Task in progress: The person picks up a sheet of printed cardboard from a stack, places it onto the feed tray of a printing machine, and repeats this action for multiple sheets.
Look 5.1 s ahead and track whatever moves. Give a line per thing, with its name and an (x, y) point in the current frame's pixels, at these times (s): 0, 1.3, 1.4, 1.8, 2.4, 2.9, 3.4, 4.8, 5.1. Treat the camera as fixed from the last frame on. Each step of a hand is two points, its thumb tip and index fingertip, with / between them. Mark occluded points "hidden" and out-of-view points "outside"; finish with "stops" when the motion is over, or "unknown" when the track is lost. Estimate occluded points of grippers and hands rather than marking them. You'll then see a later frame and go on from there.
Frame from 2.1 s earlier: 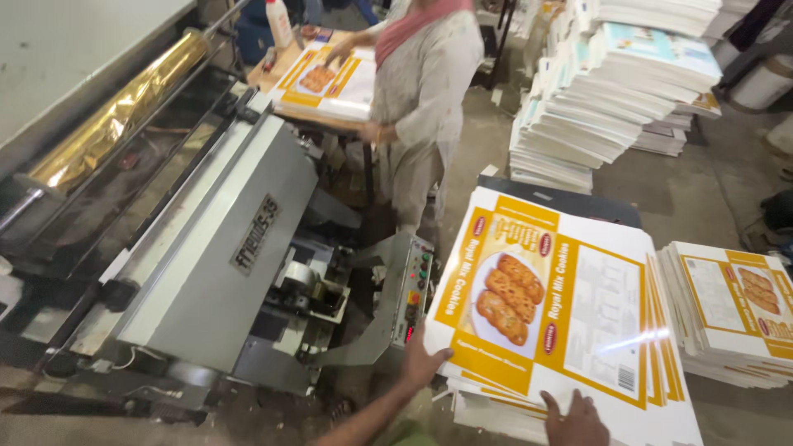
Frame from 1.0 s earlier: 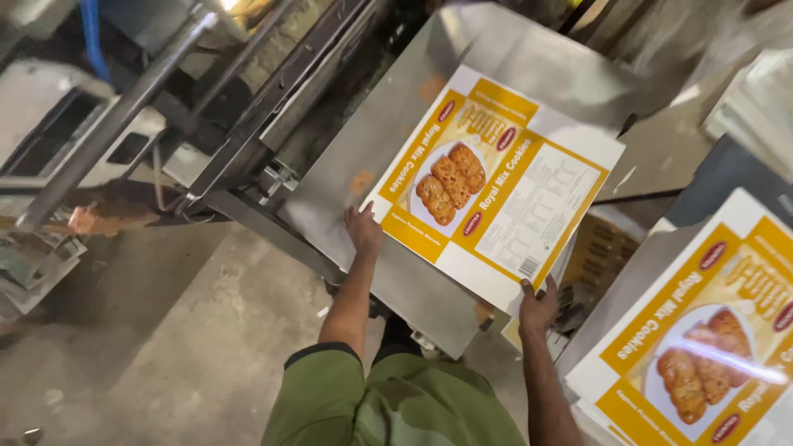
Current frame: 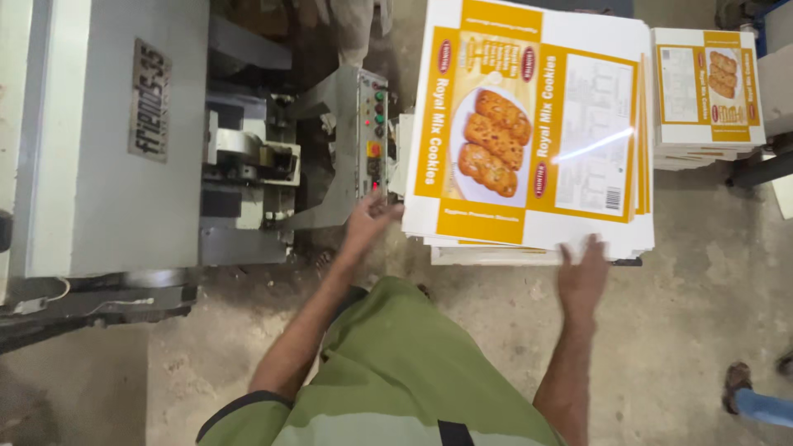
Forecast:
printed cookie carton sheet: (530, 126) (544, 115) (560, 102) (509, 127) (457, 142) (291, 56) (246, 126) hidden (64, 157)
printed cookie carton sheet: hidden hidden hidden hidden hidden (540, 110) (540, 110) (480, 120) (332, 56)
left hand: (399, 205)/(385, 189) (446, 156)/(434, 117) (459, 128)/(445, 84) (379, 193)/(371, 166) (325, 196)/(306, 169) (173, 179)/(140, 156) (183, 223)/(172, 213) (349, 136)/(343, 113) (212, 165)/(195, 145)
right hand: (560, 241)/(592, 230) (390, 283)/(388, 269) (405, 269)/(400, 253) (598, 261)/(571, 238) (536, 256)/(539, 241) (417, 163)/(423, 140) (326, 185)/(339, 167) (558, 216)/(580, 209) (427, 176)/(429, 148)

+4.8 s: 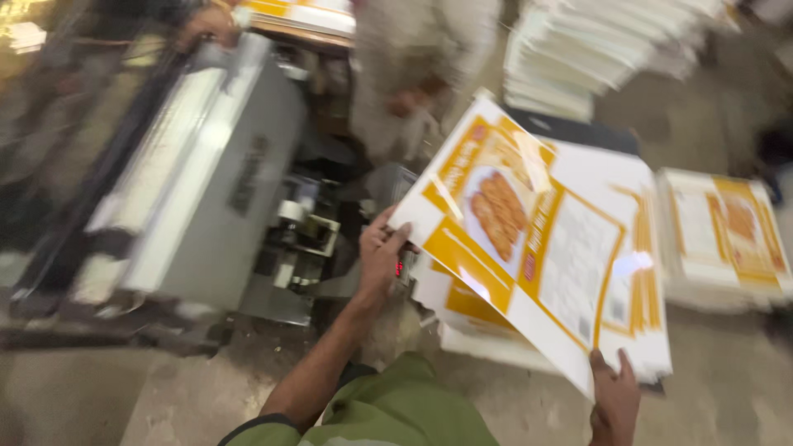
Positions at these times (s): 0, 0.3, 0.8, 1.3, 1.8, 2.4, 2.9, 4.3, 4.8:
printed cookie carton sheet: (527, 235) (409, 159) (317, 197) (221, 186) (221, 186) (221, 186) hidden hidden hidden
printed cookie carton sheet: hidden (559, 236) (559, 236) (559, 236) (571, 238) (534, 222) (314, 182) hidden (230, 128)
printed cookie carton sheet: hidden hidden hidden hidden hidden hidden (501, 219) (510, 225) (344, 170)
left hand: (409, 226)/(409, 206) (286, 222)/(279, 203) (234, 262)/(230, 251) (158, 217)/(159, 211) (456, 288)/(443, 261) (408, 225)/(404, 200) (235, 250)/(232, 238) (400, 212)/(400, 190) (251, 234)/(247, 222)
right hand: (592, 345)/(617, 343) (470, 275)/(476, 250) (371, 250)/(384, 238) (399, 252)/(411, 230) (565, 347)/(595, 349) (582, 342)/(589, 332) (368, 236)/(382, 224) (570, 336)/(592, 334) (393, 233)/(405, 219)

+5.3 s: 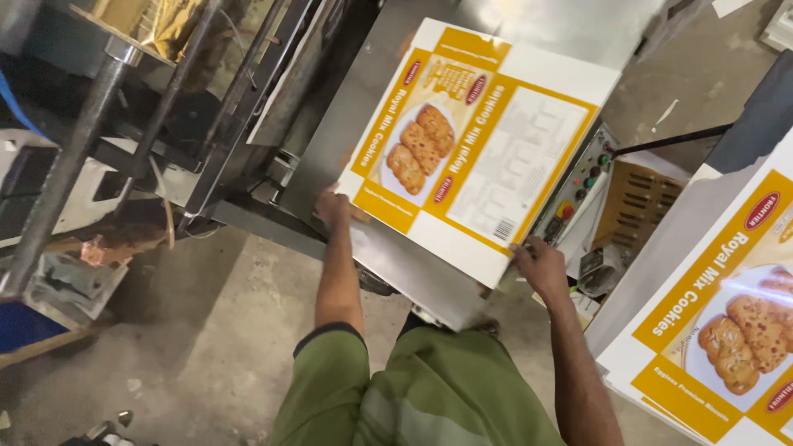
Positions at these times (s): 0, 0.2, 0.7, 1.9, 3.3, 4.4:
printed cookie carton sheet: (468, 146) (419, 133) hidden hidden hidden hidden
printed cookie carton sheet: (758, 341) (758, 341) outside (476, 128) hidden hidden
printed cookie carton sheet: hidden hidden hidden (764, 293) outside (470, 112)
left hand: (344, 190)/(339, 186) (316, 175)/(313, 166) (623, 307)/(612, 271) (360, 179)/(357, 163) (691, 273)/(693, 244) (350, 162)/(346, 154)
right hand: (515, 251)/(523, 248) (544, 288)/(553, 264) (739, 407)/(771, 416) (521, 231)/(541, 217) outside (523, 208)/(534, 194)

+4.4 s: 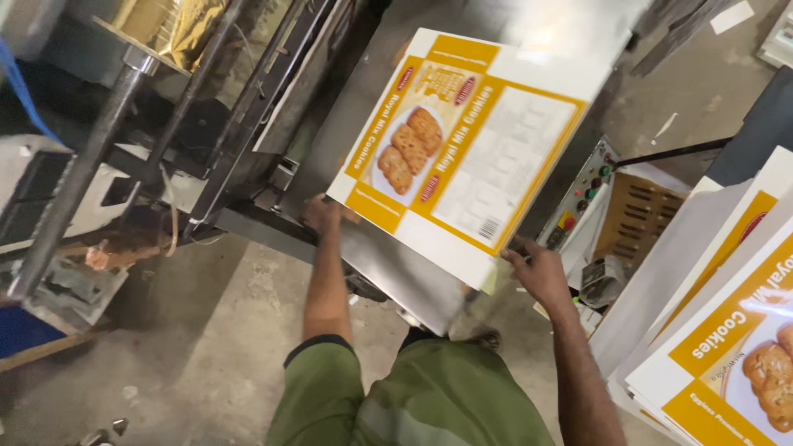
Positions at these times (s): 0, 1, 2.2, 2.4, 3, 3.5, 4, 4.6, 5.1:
printed cookie carton sheet: (762, 365) outside (422, 126) (375, 133) (375, 133) (375, 133) hidden hidden hidden
printed cookie carton sheet: hidden hidden (758, 310) (758, 310) outside (719, 199) (438, 121) (384, 104) hidden
printed cookie carton sheet: hidden hidden hidden hidden hidden (757, 283) (757, 283) (757, 283) (720, 231)
left hand: (331, 199)/(326, 190) (627, 298)/(633, 268) (303, 172)/(299, 168) (301, 149)/(301, 136) (629, 296)/(636, 266) (512, 213)/(504, 174) (335, 180)/(330, 166) (317, 147)/(317, 136) (595, 264)/(593, 234)
right hand: (509, 254)/(519, 238) (747, 407)/(774, 407) (486, 232)/(495, 218) (574, 294)/(596, 269) (729, 395)/(760, 400) (719, 357)/(726, 335) (491, 217)/(508, 205) (571, 284)/(592, 259) (695, 349)/(729, 353)

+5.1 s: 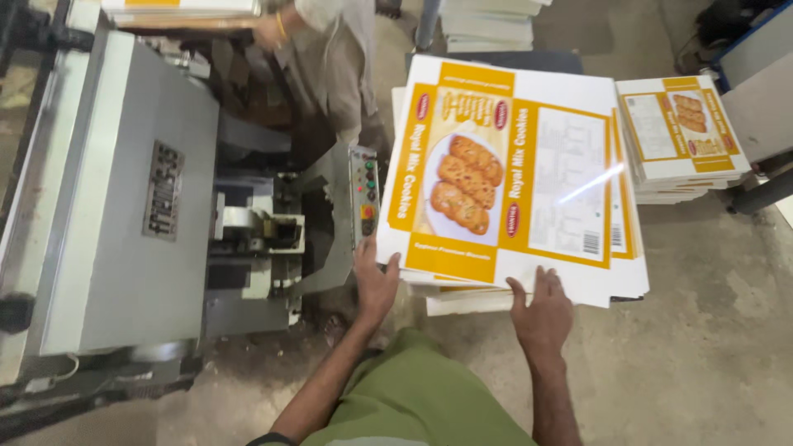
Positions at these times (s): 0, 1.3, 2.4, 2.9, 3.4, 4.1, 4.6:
printed cookie carton sheet: (502, 176) (260, 211) hidden (115, 238) hidden hidden hidden
printed cookie carton sheet: hidden (461, 224) (491, 192) (268, 165) (222, 196) hidden hidden
printed cookie carton sheet: hidden hidden hidden (493, 188) (493, 188) (494, 176) (459, 162)
left hand: (397, 257)/(380, 234) (178, 305)/(175, 302) (383, 233)/(379, 213) (199, 263)/(187, 246) (165, 296)/(159, 288) (311, 238)/(307, 225) (344, 219)/(335, 197)
right hand: (515, 280)/(543, 268) (313, 265)/(322, 256) (558, 287)/(595, 280) (376, 230)/(385, 215) (301, 248)/(309, 237) (512, 266)/(543, 254) (535, 263)/(562, 255)

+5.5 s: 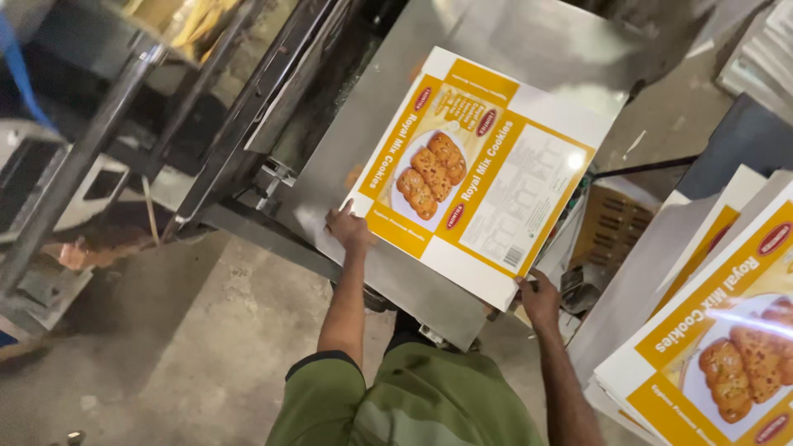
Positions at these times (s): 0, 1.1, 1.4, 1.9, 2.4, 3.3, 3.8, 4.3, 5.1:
printed cookie carton sheet: (753, 359) outside outside (503, 155) (446, 148) (405, 143) (376, 140) hidden hidden
printed cookie carton sheet: hidden hidden hidden (773, 350) (773, 350) outside (702, 205) (458, 123) hidden
left hand: (354, 211)/(351, 197) (656, 383)/(666, 354) (676, 332)/(686, 288) (377, 192)/(376, 175) (330, 180)/(328, 172) (638, 335)/(647, 302) (489, 196)/(484, 161) (345, 172)/(342, 158) (575, 264)/(580, 245)
right hand: (517, 277)/(524, 270) outside outside (554, 253)/(577, 243) (503, 249)/(508, 239) (727, 433)/(761, 445) (700, 353)/(722, 339) (501, 231)/(512, 223) outside

